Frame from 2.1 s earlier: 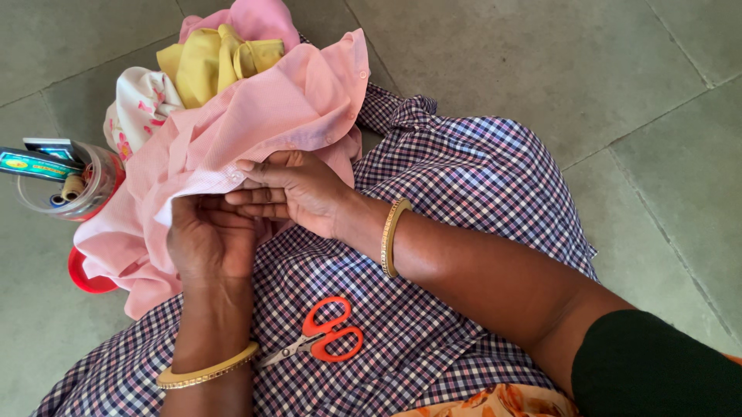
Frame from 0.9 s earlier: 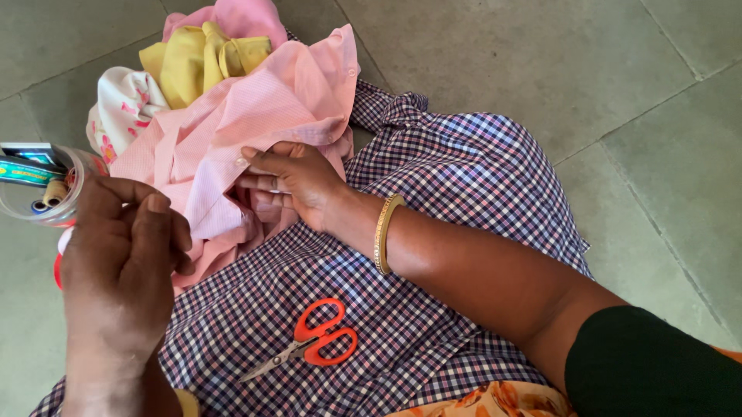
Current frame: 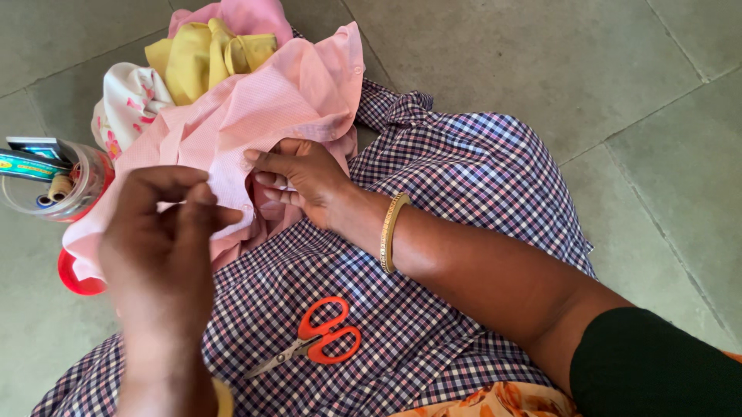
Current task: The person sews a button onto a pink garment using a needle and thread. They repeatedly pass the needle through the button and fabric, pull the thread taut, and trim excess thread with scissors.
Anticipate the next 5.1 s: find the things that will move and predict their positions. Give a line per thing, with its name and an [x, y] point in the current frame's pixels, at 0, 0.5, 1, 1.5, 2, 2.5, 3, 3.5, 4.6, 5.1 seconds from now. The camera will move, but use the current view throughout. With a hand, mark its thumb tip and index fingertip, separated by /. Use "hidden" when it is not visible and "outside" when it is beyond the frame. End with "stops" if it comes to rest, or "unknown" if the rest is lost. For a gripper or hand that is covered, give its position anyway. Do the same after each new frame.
light pink shirt: [243, 133] [238, 144] [243, 143] [238, 140] [237, 137] [236, 137] [236, 135] [237, 133] [235, 146] [239, 140]
sewing needle with thread: [212, 185] [162, 250] [176, 216] [254, 189] [252, 181] [251, 180] [244, 178] [243, 170] [65, 188] [204, 170]
left hand: [201, 189]/[197, 183] [105, 286]/[126, 279] [162, 252]/[159, 239] [251, 196]/[246, 192] [248, 185]/[227, 193] [247, 184]/[225, 194] [237, 177]/[219, 169] [231, 175]/[225, 173] [93, 213]/[87, 212] [192, 177]/[188, 179]
right hand: [252, 155]/[259, 164] [263, 158]/[263, 164] [263, 156]/[265, 162] [254, 155]/[264, 158] [252, 155]/[262, 159] [254, 157]/[258, 160] [249, 161]/[255, 162] [242, 173]/[248, 169] [254, 170]/[254, 162] [252, 163]/[255, 163]

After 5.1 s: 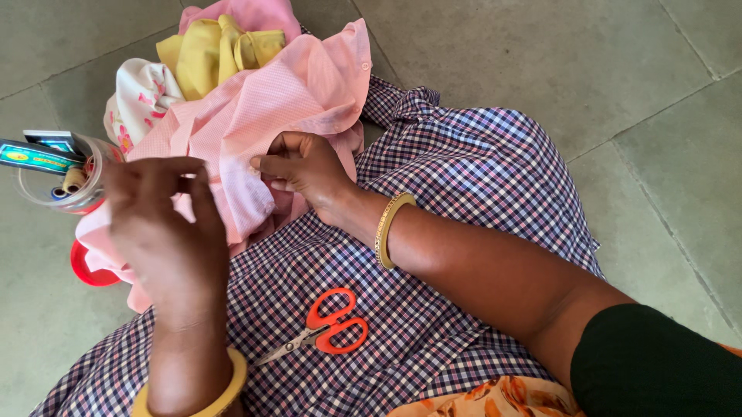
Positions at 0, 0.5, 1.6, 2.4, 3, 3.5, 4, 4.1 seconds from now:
sewing needle with thread: [206, 168] [245, 177] [241, 177] [240, 177] hidden hidden hidden hidden
left hand: [195, 176]/[190, 178] [240, 187]/[232, 179] [234, 185]/[232, 177] [233, 178]/[214, 170] [264, 206]/[258, 205] [270, 189]/[280, 181] [221, 171]/[229, 158] [222, 171]/[228, 156]
right hand: [254, 161]/[258, 162] [252, 157]/[254, 165] [247, 165]/[253, 175] [245, 172]/[245, 181] [235, 162]/[250, 170] [246, 148]/[241, 149] [248, 151]/[234, 150] [248, 152]/[235, 151]

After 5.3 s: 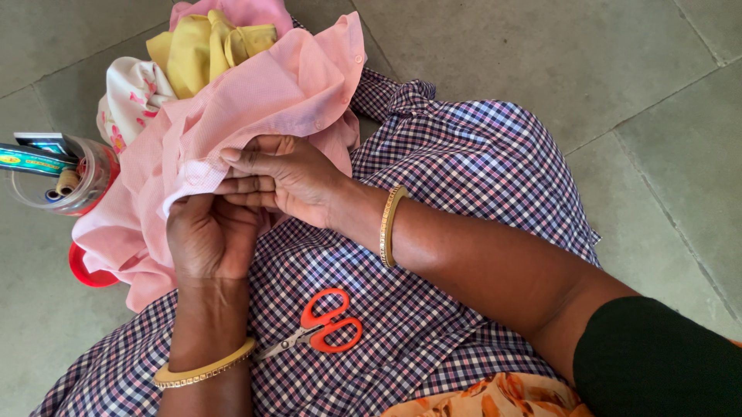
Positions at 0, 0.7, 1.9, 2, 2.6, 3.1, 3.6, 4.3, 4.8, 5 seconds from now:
light pink shirt: [226, 131] [227, 131] [232, 132] [232, 132] [232, 131] [231, 133] [228, 125] [231, 128] [227, 144] [228, 146]
sewing needle with thread: hidden hidden [205, 180] [205, 178] [233, 171] [222, 164] [227, 164] [214, 170] [78, 190] [75, 196]
left hand: [208, 175]/[215, 154] [190, 175]/[191, 148] [190, 183]/[195, 181] [190, 182]/[192, 177] [234, 181]/[211, 172] [211, 177]/[205, 175] [212, 178]/[207, 174] [200, 177]/[198, 174] [47, 193]/[25, 151] [22, 209]/[26, 176]
right hand: [238, 156]/[223, 156] [241, 147]/[224, 155] [244, 143]/[250, 155] [244, 144]/[249, 155] [245, 149]/[237, 157] [237, 152]/[236, 160] [234, 170]/[225, 153] [231, 172]/[224, 168] [257, 168]/[245, 159] [260, 166]/[251, 159]

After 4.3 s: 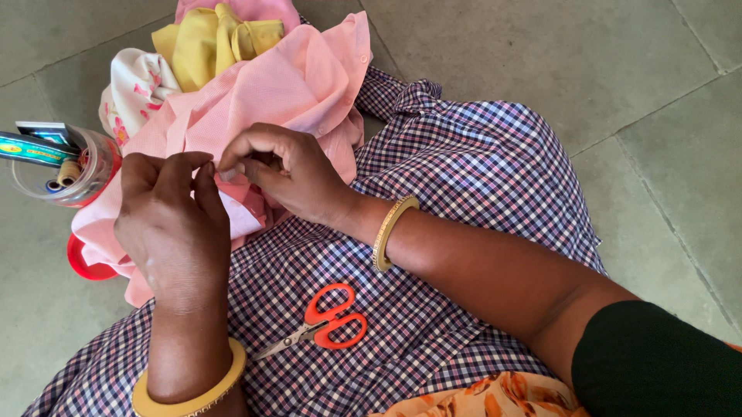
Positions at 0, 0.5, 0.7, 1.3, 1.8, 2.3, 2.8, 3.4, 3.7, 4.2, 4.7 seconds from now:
light pink shirt: [235, 123] [229, 139] [231, 141] [233, 135] [230, 130] [230, 130] [230, 131] [231, 129] [229, 128] [231, 123] [230, 121]
sewing needle with thread: [217, 166] [78, 182] [75, 188] [166, 175] [227, 165] [229, 167] [229, 167] [226, 164] hidden hidden hidden
left hand: [203, 173]/[200, 168] [46, 185]/[25, 141] [20, 201]/[25, 167] [100, 169]/[104, 165] [213, 171]/[214, 170] [215, 172]/[215, 171] [215, 171]/[215, 170] [222, 168]/[218, 167] [230, 168]/[229, 163] [237, 167]/[228, 161] [221, 159]/[216, 159]
right hand: [233, 167]/[227, 163] [259, 164]/[248, 155] [263, 162]/[253, 154] [255, 159]/[244, 151] [245, 158]/[235, 147] [241, 163]/[232, 151] [240, 164]/[229, 152] [241, 168]/[230, 156] [242, 172]/[231, 156] [244, 171]/[233, 157] [243, 172]/[239, 159]

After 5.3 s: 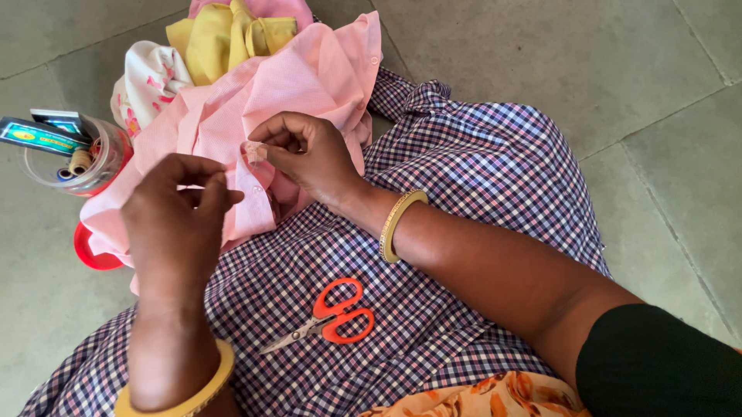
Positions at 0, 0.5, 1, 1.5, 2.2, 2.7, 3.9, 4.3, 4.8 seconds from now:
light pink shirt: [236, 127] [236, 128] [236, 126] [245, 127] [238, 139] [241, 123] [242, 123] [241, 123] [257, 125]
sewing needle with thread: [231, 170] [237, 169] [221, 158] [151, 144] [106, 166] hidden [253, 156] [252, 155] hidden
left hand: [221, 178]/[219, 174] [229, 176]/[222, 174] [219, 162]/[197, 149] [145, 148]/[136, 147] [56, 198]/[67, 178] [218, 163]/[231, 147] [252, 164]/[242, 156] [249, 159]/[247, 162] [255, 150]/[247, 155]
right hand: [254, 152]/[250, 143] [253, 150]/[247, 143] [254, 155]/[245, 145] [256, 158]/[244, 153] [275, 161]/[256, 156] [268, 161]/[255, 155] [263, 157]/[251, 146] [260, 156]/[248, 146] [300, 257]/[299, 244]

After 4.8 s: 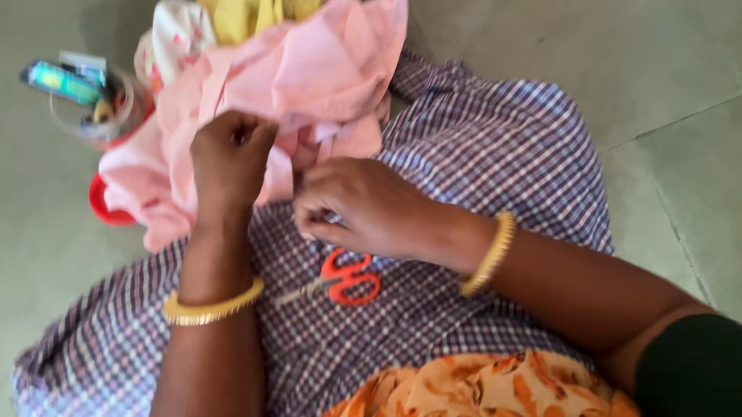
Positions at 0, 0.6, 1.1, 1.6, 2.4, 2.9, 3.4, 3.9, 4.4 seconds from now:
light pink shirt: [272, 98] [263, 118] [264, 107] [268, 87] [266, 82] stops
orange-handled scissors: [335, 279] [313, 267] [333, 199] [290, 154] [274, 138] [276, 138] [282, 133] stops
left hand: [270, 124]/[260, 129] [247, 111]/[241, 109] [243, 113]/[237, 116] [237, 111]/[235, 119] [234, 111]/[230, 121] [233, 109]/[229, 121] [234, 101]/[232, 103] [233, 97]/[237, 107] [241, 100]/[240, 113]
right hand: [311, 233]/[311, 220] [322, 255]/[318, 236] [345, 205]/[327, 179] [301, 141]/[289, 160] [278, 128]/[265, 145] [278, 128]/[269, 148] [290, 122]/[275, 140] [292, 122]/[274, 138] [294, 116]/[271, 127]

